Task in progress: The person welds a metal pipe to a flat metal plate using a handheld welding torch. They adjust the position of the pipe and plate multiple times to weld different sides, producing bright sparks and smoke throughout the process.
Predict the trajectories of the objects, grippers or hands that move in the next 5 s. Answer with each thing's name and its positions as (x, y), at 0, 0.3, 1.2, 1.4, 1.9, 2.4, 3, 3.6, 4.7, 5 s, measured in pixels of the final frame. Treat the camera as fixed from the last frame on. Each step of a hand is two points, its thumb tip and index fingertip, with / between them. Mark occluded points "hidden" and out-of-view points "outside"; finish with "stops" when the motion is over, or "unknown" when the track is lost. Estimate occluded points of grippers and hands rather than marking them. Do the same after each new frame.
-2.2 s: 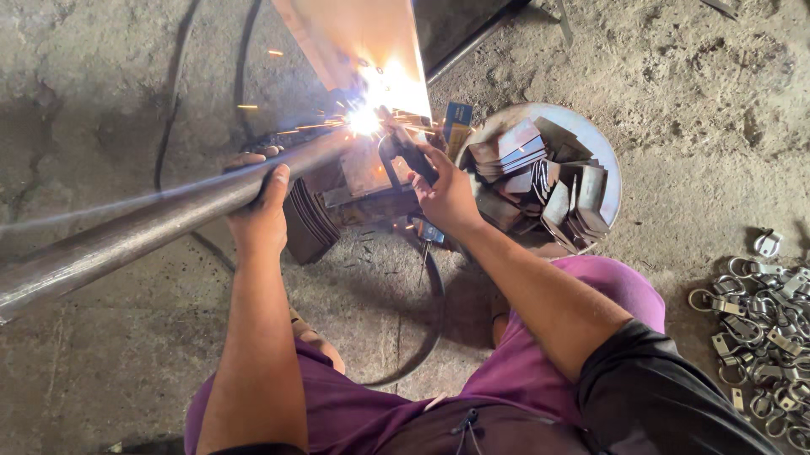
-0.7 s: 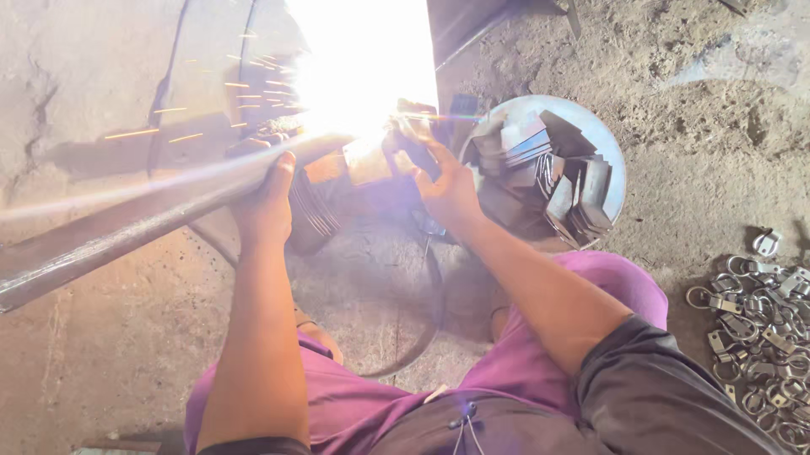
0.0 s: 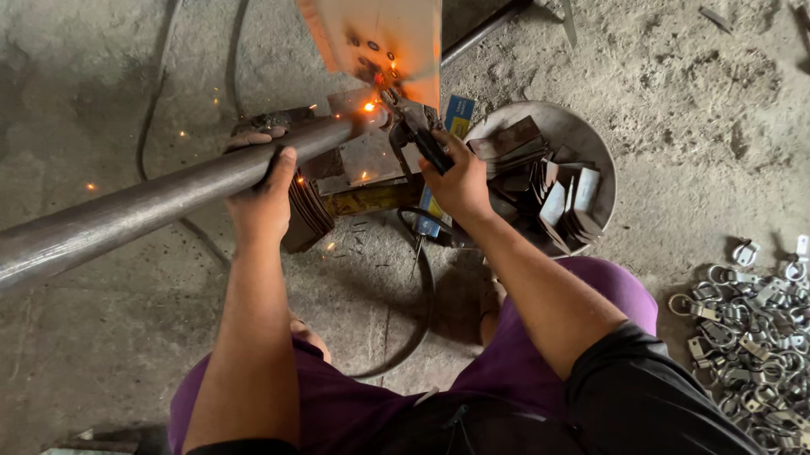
left hand: (290, 153)/(266, 141) (298, 152)/(268, 141) (316, 148)/(284, 135) (316, 145)/(289, 134) (316, 143)/(285, 132) (317, 142)/(287, 130) (320, 143)/(289, 135) (332, 131)/(305, 124) (347, 123)/(323, 121) (349, 126)/(322, 121)
right hand: (423, 162)/(436, 131) (422, 160)/(433, 135) (422, 161)/(430, 134) (422, 159)/(431, 133) (421, 163)/(431, 137) (421, 161)/(431, 139) (419, 162)/(429, 136) (418, 164)/(429, 142) (402, 170)/(422, 157) (403, 167)/(421, 151)

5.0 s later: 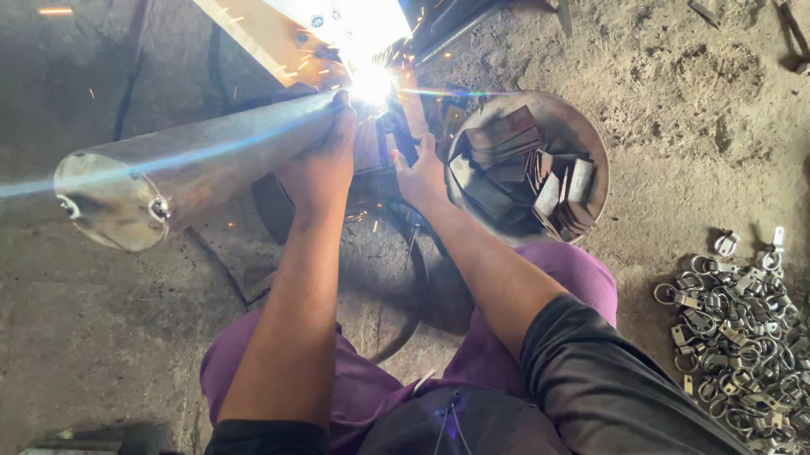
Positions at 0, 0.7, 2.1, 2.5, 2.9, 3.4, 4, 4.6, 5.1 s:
metal pipe with attached white plate: (304, 116) (304, 116) (302, 117) (302, 115) (299, 115) (293, 115) (281, 51) (322, 83) (342, 78)
black welding electrode holder: (406, 123) (407, 117) (401, 127) (401, 123) (402, 125) (406, 111) (490, 103) stops
left hand: (342, 107)/(314, 101) (345, 98)/(317, 95) (343, 101)/(316, 98) (341, 98)/(311, 95) (341, 99)/(313, 95) (338, 98)/(306, 88) (321, 61)/(302, 46) outside/(265, 1) (372, 237)/(365, 237)
right hand: (396, 152)/(414, 136) (403, 145)/(418, 132) (402, 148)/(415, 133) (399, 147)/(413, 136) (398, 150)/(413, 134) (405, 133)/(419, 118) (524, 93)/(472, 115) (533, 93)/(476, 114) (507, 99)/(470, 111)

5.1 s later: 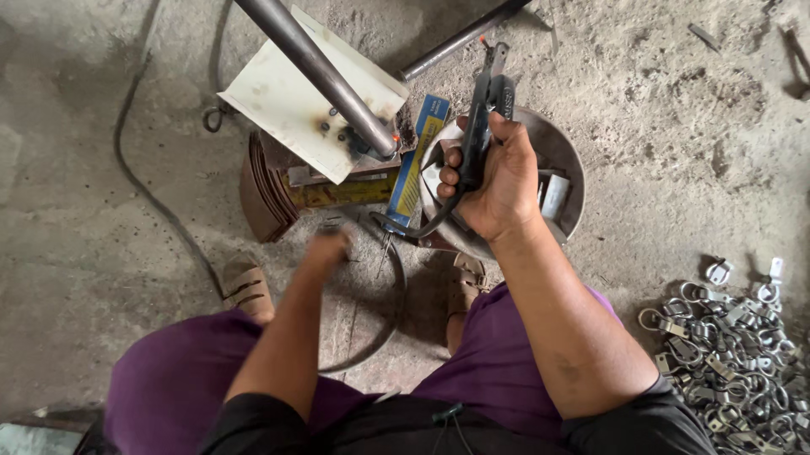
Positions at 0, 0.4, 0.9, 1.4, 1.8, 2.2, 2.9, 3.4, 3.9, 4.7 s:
black welding electrode holder: (483, 124) (481, 114) (480, 123) (474, 170) (428, 235) (427, 236) (436, 220) (428, 226) (428, 228) (433, 269)
long thin welding rod: hidden (395, 252) (362, 298) (306, 333) (174, 414) (323, 364) (313, 269) (331, 291) (329, 306) (337, 205)
left hand: (360, 246)/(354, 245) (407, 274)/(394, 264) (360, 337)/(353, 336) (339, 319)/(331, 306) (72, 393)/(98, 374) (322, 362)/(332, 352) (317, 300)/(320, 298) (312, 329)/(305, 322) (316, 332)/(313, 320) (226, 234)/(221, 223)
right hand: (500, 118)/(461, 127) (496, 118)/(459, 123) (473, 150)/(463, 139) (461, 214)/(461, 181) (419, 256)/(429, 222) (421, 252)/(436, 217) (431, 248)/(445, 222) (425, 261)/(429, 241) (427, 263)/(435, 238) (437, 283)/(413, 268)

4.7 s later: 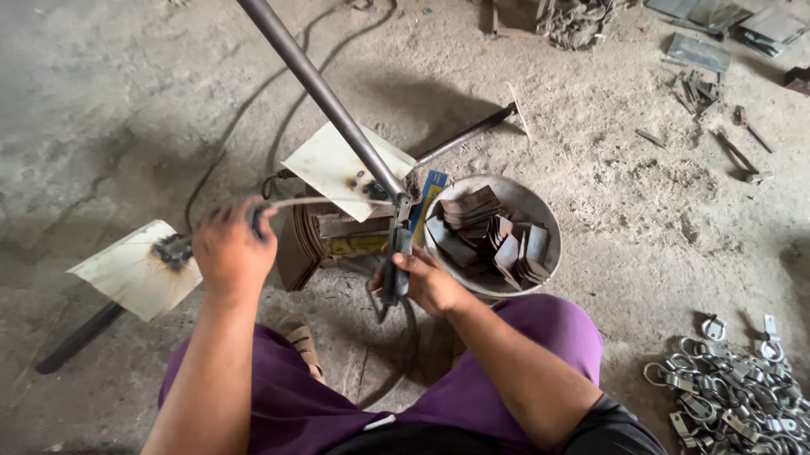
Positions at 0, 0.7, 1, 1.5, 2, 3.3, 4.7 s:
metal pipe with attached white plate: (346, 136) (307, 155) (309, 158) (294, 198) (283, 189) (285, 168) (275, 172)
black welding electrode holder: (399, 253) (496, 219) (485, 211) (451, 229) (426, 238) (440, 236) (431, 262)
long thin welding rod: (329, 201) (465, 145) (460, 155) (402, 189) (387, 194) (398, 192) (393, 214)
left hand: (263, 214)/(261, 205) (275, 81)/(225, 94) (292, 96)/(261, 92) (293, 200)/(274, 189) (299, 187)/(280, 182) (317, 162)/(302, 156) (302, 161)/(281, 156)
right hand: (399, 257)/(387, 257) (485, 213)/(487, 217) (463, 220)/(473, 215) (425, 260)/(454, 226) (403, 263)/(432, 227) (417, 256)/(435, 233) (412, 284)/(432, 262)

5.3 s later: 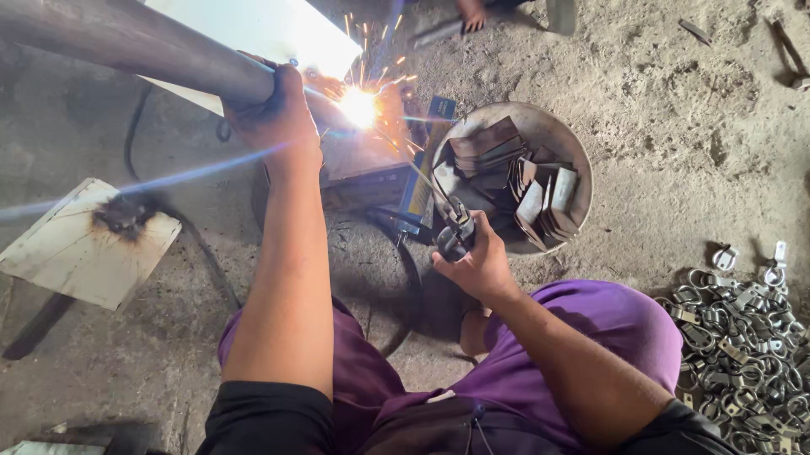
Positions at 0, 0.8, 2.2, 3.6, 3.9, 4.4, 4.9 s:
metal pipe with attached white plate: (238, 71) (225, 76) (222, 125) (219, 133) stops
black welding electrode holder: (457, 231) (461, 227) (460, 237) (435, 240) stops
long thin welding rod: (414, 167) (411, 151) (402, 161) (383, 177) stops
left hand: (285, 72)/(250, 64) (274, 72)/(229, 70) (155, 118)/(143, 119) (158, 123)/(153, 126) (162, 122)/(154, 123) (165, 126)/(157, 128) (165, 129)/(157, 123)
right hand: (435, 254)/(457, 224) (434, 250)/(463, 215) (439, 259)/(468, 211) (431, 266)/(444, 219) stops

